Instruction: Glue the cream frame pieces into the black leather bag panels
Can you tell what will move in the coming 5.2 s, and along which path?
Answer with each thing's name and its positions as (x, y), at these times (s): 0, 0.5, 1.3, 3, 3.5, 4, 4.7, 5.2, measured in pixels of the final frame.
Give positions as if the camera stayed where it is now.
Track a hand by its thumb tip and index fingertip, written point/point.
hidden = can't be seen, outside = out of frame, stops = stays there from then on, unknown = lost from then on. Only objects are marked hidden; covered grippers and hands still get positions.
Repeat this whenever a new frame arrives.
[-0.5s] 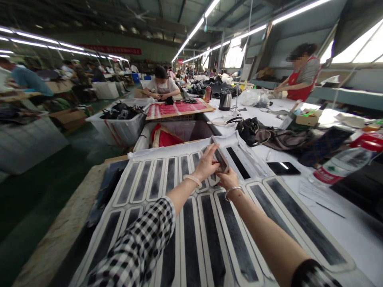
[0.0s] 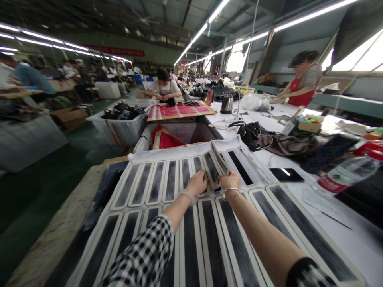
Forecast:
cream frame with black leather panel: (219, 161) (253, 176) outside hidden hidden hidden hidden hidden
cream frame with black leather panel: (211, 170) (238, 183) outside hidden hidden hidden hidden hidden
left hand: (208, 179)/(208, 175) (209, 182)/(206, 178) outside outside unknown

